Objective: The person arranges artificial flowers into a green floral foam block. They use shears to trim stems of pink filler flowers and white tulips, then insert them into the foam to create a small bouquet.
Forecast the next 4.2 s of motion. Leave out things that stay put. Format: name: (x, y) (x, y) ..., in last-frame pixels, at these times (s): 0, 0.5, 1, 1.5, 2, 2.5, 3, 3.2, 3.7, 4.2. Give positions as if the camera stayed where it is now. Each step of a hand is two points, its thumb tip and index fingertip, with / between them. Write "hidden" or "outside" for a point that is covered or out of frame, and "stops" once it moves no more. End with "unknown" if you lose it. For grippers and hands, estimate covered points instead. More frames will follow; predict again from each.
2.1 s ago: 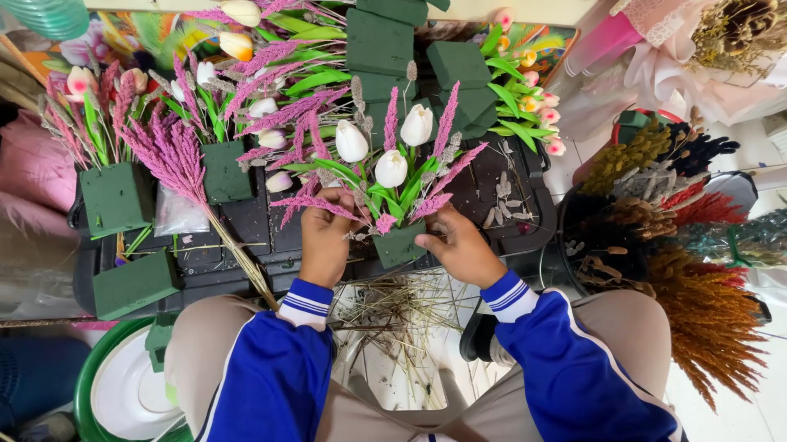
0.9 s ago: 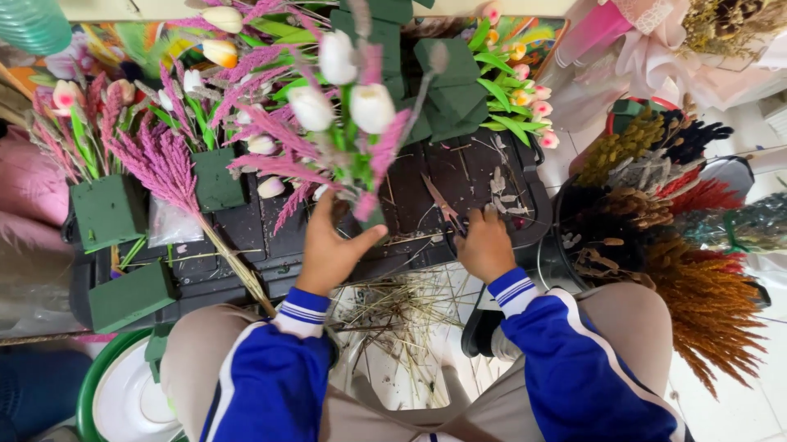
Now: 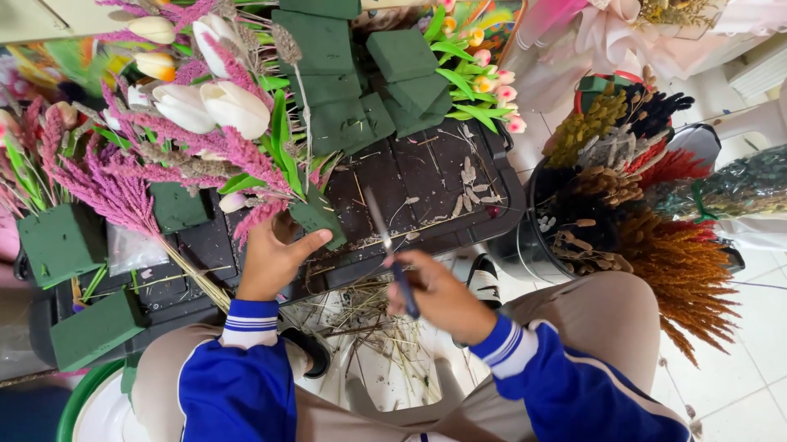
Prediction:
white tulip and pink filler arrangement in foam block: (271, 166) (284, 166) (294, 168) (292, 170) (288, 172) (301, 173) (309, 177) (309, 179) (275, 174) (277, 175)
dark-handled scissors: (393, 260) (375, 285) (376, 282) (375, 283) (379, 282) (379, 282) (379, 282) (380, 284) (385, 278) (378, 287)
left hand: (329, 240)/(309, 197) (339, 235)/(314, 235) (346, 240)/(322, 191) (346, 240)/(322, 191) (344, 241)/(330, 228) (349, 244)/(332, 203) (352, 249)/(334, 204) (352, 249)/(332, 199) (338, 247)/(329, 228) (340, 247)/(333, 210)
right hand: (387, 289)/(386, 263) (372, 304)/(364, 296) (372, 302)/(368, 295) (370, 304)/(369, 299) (375, 296)/(369, 301) (374, 299)/(370, 299) (374, 300)/(368, 297) (372, 301)/(369, 299) (377, 295)/(378, 296) (369, 303)/(373, 307)

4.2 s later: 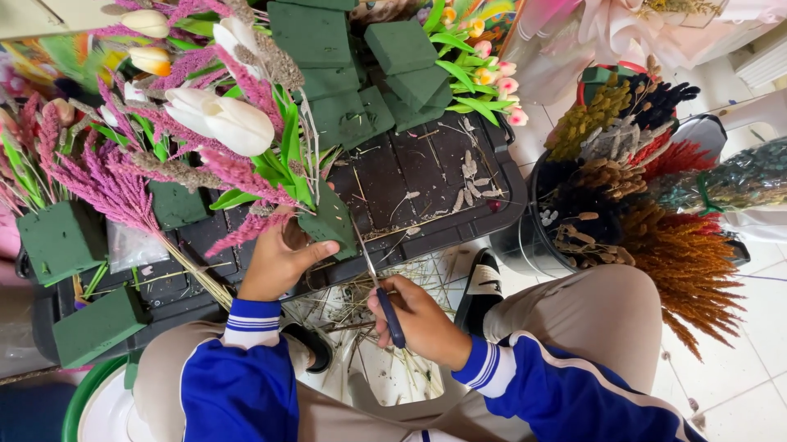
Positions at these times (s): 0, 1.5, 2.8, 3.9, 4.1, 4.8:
white tulip and pink filler arrangement in foam block: (273, 169) (27, 160) (111, 141) (111, 141) (111, 141) (137, 128)
dark-handled scissors: (378, 282) (432, 192) stops
bunch of pink filler flowers: (155, 232) (155, 232) (135, 243) (147, 265) (258, 233) (338, 142)
left hand: (339, 242)/(332, 205) (128, 194)/(51, 213) (162, 235)/(160, 242) (216, 270)/(214, 265) (301, 266)/(297, 252) (162, 183)/(121, 177)
right hand: (369, 298)/(373, 303) (430, 221)/(446, 205) (431, 221)/(448, 200) (379, 243)/(370, 219) (356, 314)/(331, 300) (397, 254)/(391, 241)

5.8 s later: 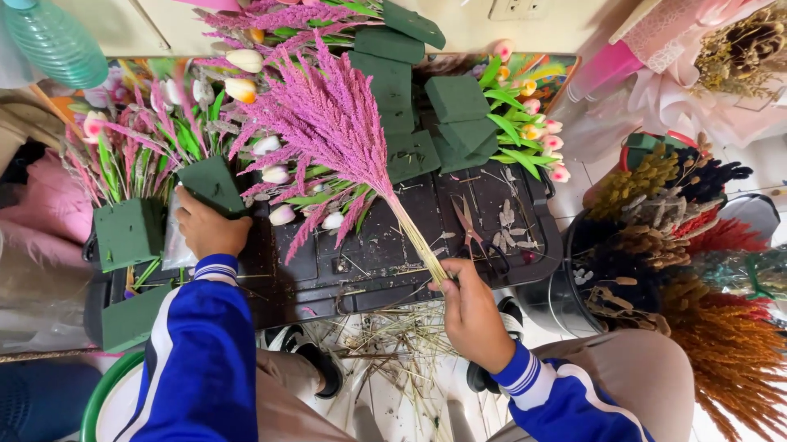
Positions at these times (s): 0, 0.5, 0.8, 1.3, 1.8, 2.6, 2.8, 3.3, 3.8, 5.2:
bunch of pink filler flowers: (385, 189) (395, 238) (437, 203) (488, 165) (503, 161) (506, 154) (508, 153) stops
left hand: (250, 218)/(175, 190) (186, 212)/(117, 204) (292, 279)/(300, 265) (370, 315)/(376, 305) (392, 306)/(392, 288) (406, 239)/(400, 233) (421, 251)/(416, 239) (417, 273)/(416, 262) (391, 262)/(389, 253) (390, 247)/(392, 231)
right hand: (446, 284)/(441, 270) (489, 262)/(471, 257) (531, 238)/(517, 228) (579, 224)/(568, 213) (588, 229)/(578, 217) (591, 225)/(581, 213) stops

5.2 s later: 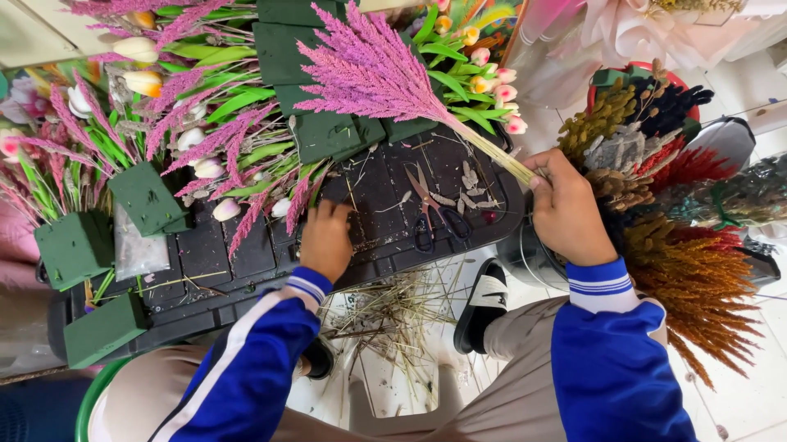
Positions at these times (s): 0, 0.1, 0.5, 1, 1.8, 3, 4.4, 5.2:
bunch of pink filler flowers: (443, 115) (444, 114) (438, 120) (432, 119) (429, 120) (372, 235) (350, 228) (350, 228)
green foam block with cream tulips: (408, 55) (408, 55) (408, 55) (408, 55) (408, 55) (408, 55) (399, 62) (424, 155)
left hand: (347, 227)/(347, 210) (358, 254)/(353, 226) (347, 263)/(348, 251) (371, 315)/(387, 290) (200, 280)/(212, 270) (403, 327)/(404, 328) (294, 260)/(292, 237) (313, 257)/(310, 232)
right hand: (536, 180)/(525, 170) (538, 180)/(527, 169) (533, 179)/(519, 167) (531, 182)/(520, 173) (527, 179)/(515, 169) (451, 214)/(439, 216) (381, 59)/(371, 96) (398, 195)/(397, 184)

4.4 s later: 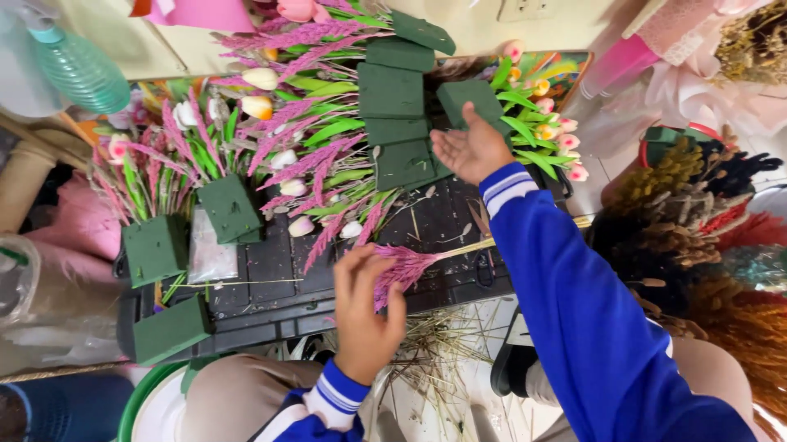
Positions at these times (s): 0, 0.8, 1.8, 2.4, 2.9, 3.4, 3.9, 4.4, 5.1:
green foam block with cream tulips: (470, 104) (493, 193) (415, 255) (409, 256) (413, 249) (414, 250) (412, 251) stops
cream tulip with green leaves: hidden (562, 87) (477, 250) (470, 241) (544, 221) (521, 250) (510, 247) (499, 231) (459, 227)
cream tulip with green leaves: hidden (588, 120) (513, 206) (492, 193) (476, 183) (479, 184) (479, 186) (482, 189) (487, 173)
left hand: (393, 283)/(393, 262) (408, 282)/(408, 258) (428, 268)/(407, 251) (427, 265)/(416, 241) (417, 261)/(404, 242) (421, 261)/(406, 238) stops
right hand: (468, 103)/(447, 134) (481, 230)/(476, 219) (432, 261)/(450, 276) (431, 253)/(421, 250) (470, 242)/(459, 243) (452, 255)/(444, 255) (447, 254)/(439, 253) (447, 253)/(437, 247) (428, 254)/(423, 252)

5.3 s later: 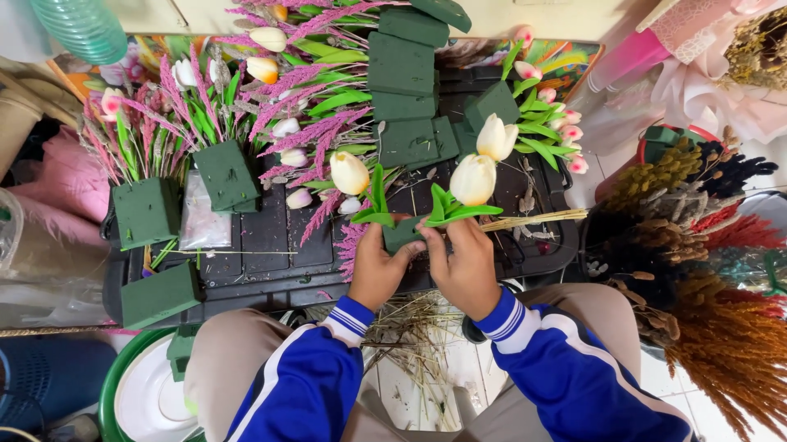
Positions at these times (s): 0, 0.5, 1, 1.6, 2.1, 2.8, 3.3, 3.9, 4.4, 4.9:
cream tulip with green leaves: (461, 196) (445, 209) (433, 190) (440, 206) (436, 215) (416, 193) (441, 202) (432, 198) (429, 193) (435, 198)
cream tulip with green leaves: (491, 147) (484, 158) (476, 148) (485, 155) (481, 157) (473, 155) (497, 96) (494, 89) (469, 101) (492, 117)
right hand: (431, 228)/(424, 220) (420, 238)/(416, 231) (423, 231)/(423, 230) (419, 233)/(419, 229) (412, 233)/(416, 231) (441, 210)/(434, 213) (446, 198)/(444, 194) (444, 201)/(440, 201) (434, 207)/(432, 210) (440, 200)/(439, 206)

